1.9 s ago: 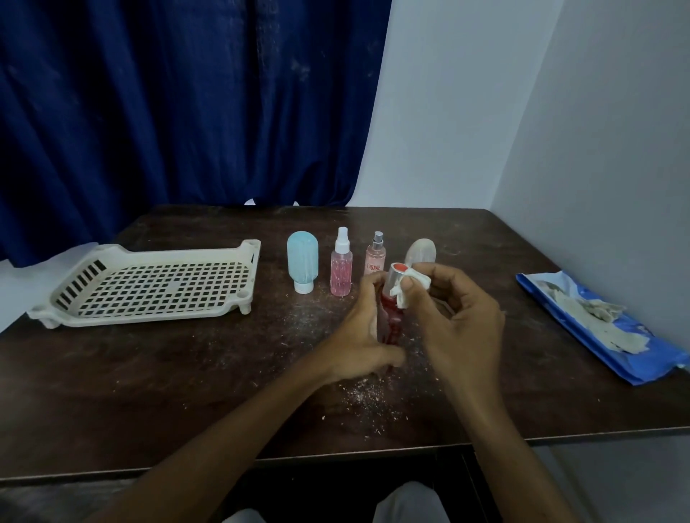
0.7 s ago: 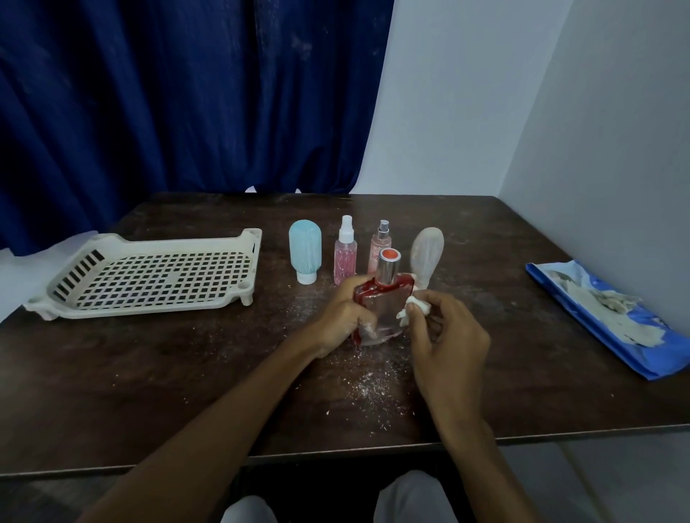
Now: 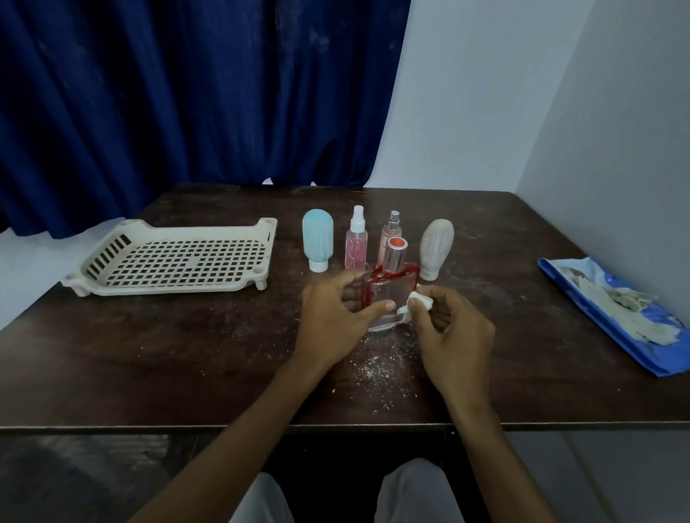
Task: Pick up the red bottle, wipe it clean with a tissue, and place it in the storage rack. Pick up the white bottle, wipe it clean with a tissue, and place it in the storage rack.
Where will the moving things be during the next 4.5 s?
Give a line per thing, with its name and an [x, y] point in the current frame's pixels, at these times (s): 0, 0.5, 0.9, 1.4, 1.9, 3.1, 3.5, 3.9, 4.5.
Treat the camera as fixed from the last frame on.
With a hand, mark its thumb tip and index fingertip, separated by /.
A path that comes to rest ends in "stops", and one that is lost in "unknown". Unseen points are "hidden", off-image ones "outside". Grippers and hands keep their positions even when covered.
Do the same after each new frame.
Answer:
red glass perfume bottle: [389, 291] [292, 240] [148, 223] [111, 230] [122, 237] stops
white squeeze bottle: [436, 249] [436, 249] [436, 249] [436, 249] [436, 249] [449, 253] [412, 281] [408, 284] [401, 283]
crumpled white tissue: [417, 304] [406, 303] [406, 304] [406, 304] [415, 304] [471, 297] [456, 295] [432, 300] [431, 297]
left hand: [392, 302]/[377, 273] [299, 250]/[282, 228] [161, 225]/[147, 229] [122, 234]/[102, 235] [124, 225]/[61, 214] [461, 225]/[458, 219] [421, 245]/[419, 239] [412, 234]/[410, 265] [399, 246]/[429, 255]
right hand: [417, 300]/[418, 288] [407, 301]/[408, 290] [406, 301]/[409, 290] [406, 300]/[410, 288] [417, 299]/[420, 291] [478, 293]/[486, 285] [463, 290]/[463, 286] [434, 295]/[431, 294] [430, 295]/[432, 285]

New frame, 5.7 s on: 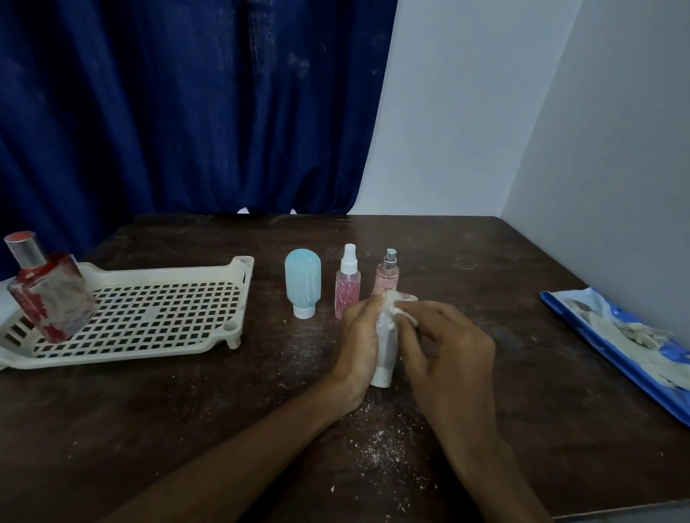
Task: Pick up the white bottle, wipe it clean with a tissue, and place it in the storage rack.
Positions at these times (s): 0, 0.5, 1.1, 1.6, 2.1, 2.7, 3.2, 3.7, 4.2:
crumpled white tissue: [397, 307] [396, 313] [397, 326] [388, 331] [391, 342] [385, 349] [389, 343] [401, 357] [387, 357]
left hand: [381, 288]/[410, 300] [386, 292]/[415, 296] [395, 292]/[415, 298] [389, 291]/[412, 298] [383, 291]/[408, 296] [373, 288]/[405, 297] stops
right hand: [406, 318]/[400, 300] [398, 322]/[394, 304] [406, 332]/[399, 317] [399, 337]/[392, 323] [390, 360]/[385, 348] [386, 366]/[382, 358] [396, 361]/[392, 347] [402, 362]/[397, 346] [401, 356]/[394, 335]

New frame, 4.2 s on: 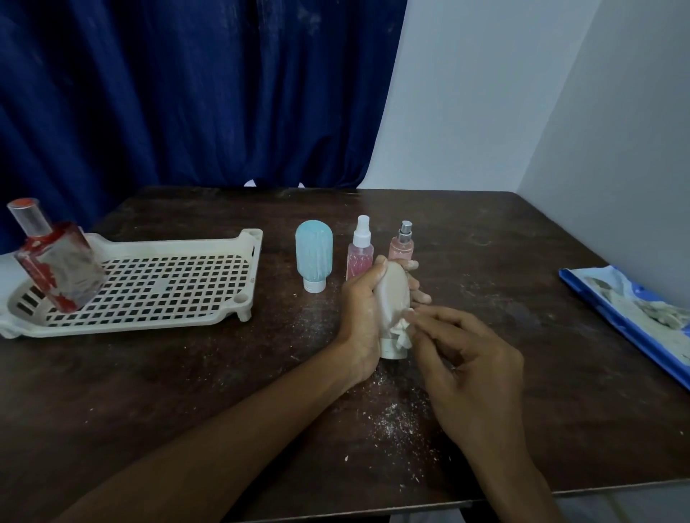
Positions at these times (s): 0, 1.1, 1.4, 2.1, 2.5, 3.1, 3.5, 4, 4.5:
crumpled white tissue: [402, 331] [404, 314] [406, 312] [404, 308] [404, 305] [400, 300] [409, 273] [395, 331] [402, 326]
right hand: [416, 331]/[410, 309] [415, 328]/[410, 306] [413, 325]/[411, 304] [412, 320]/[411, 304] [415, 315]/[411, 297] [407, 309]/[405, 298] [417, 285]/[411, 272] [399, 344]/[394, 328] [399, 359]/[397, 340]

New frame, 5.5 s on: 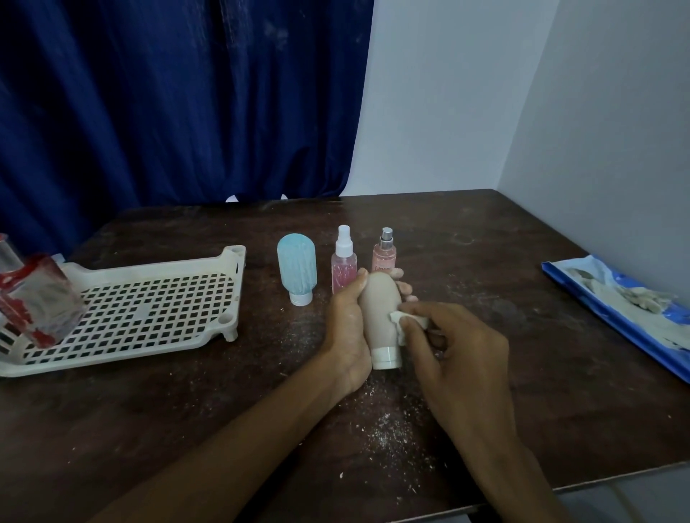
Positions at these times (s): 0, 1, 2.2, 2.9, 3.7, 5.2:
crumpled white tissue: [403, 322] [399, 316] [394, 282] [394, 285] [388, 284] [401, 288]
left hand: [369, 270]/[403, 279] [403, 273]/[419, 280] [385, 275]/[416, 286] [379, 280]/[413, 282] [386, 276]/[412, 282] [372, 272]/[399, 290]
right hand: [407, 322]/[404, 306] [397, 321]/[404, 295] [402, 300]/[396, 283] [405, 305]/[401, 285] [397, 304]/[392, 289] [414, 298]/[407, 281]

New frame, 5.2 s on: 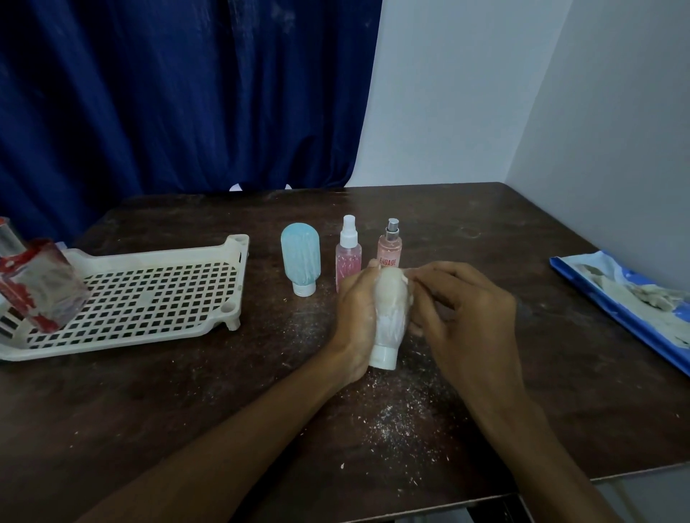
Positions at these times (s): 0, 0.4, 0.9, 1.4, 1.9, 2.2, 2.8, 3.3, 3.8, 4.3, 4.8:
crumpled white tissue: [406, 279] [424, 279] [426, 279] [403, 281] [401, 284] [405, 284] [406, 290] [400, 306] [397, 315] [392, 321] [399, 326]
right hand: [419, 290]/[412, 273] [432, 273]/[425, 265] [422, 274]/[420, 267] [410, 290]/[410, 272] [412, 294]/[408, 277] [417, 295]/[413, 279] [421, 297]/[413, 282] [407, 313]/[402, 291] [411, 326]/[405, 304] [402, 330]/[395, 310] [408, 333]/[399, 314]

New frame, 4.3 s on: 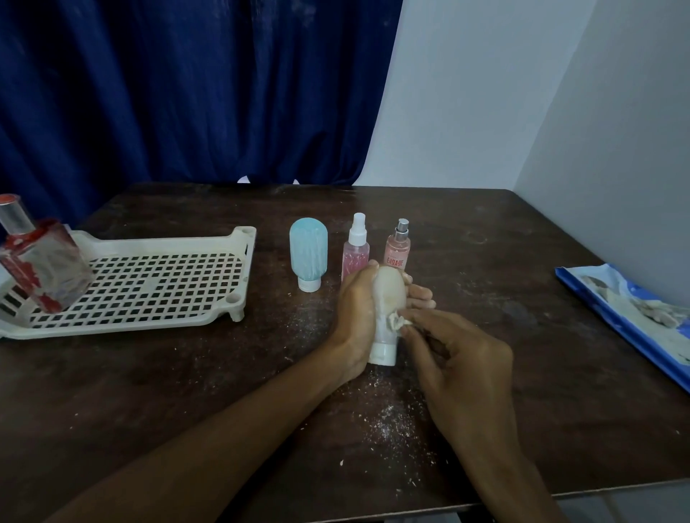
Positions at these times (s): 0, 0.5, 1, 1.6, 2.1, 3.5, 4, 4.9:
white squeeze bottle: [387, 314] [389, 315] [387, 313] [390, 314] [391, 315] [395, 313] [390, 309] [350, 305]
crumpled white tissue: [398, 321] [404, 327] [397, 322] [402, 324] [399, 314] [410, 349] [416, 342] [417, 345]
left hand: [379, 263]/[413, 285] [380, 265]/[415, 286] [379, 262]/[408, 282] [384, 260]/[407, 282] [384, 260]/[405, 281] [380, 256]/[416, 279] [371, 249]/[408, 271] [365, 297]/[334, 269]
right hand: [408, 331]/[401, 310] [413, 335]/[405, 315] [407, 330]/[399, 314] [415, 330]/[406, 311] [408, 313]/[404, 307] [416, 356]/[407, 339] [426, 348]/[419, 335] [426, 350]/[418, 336]

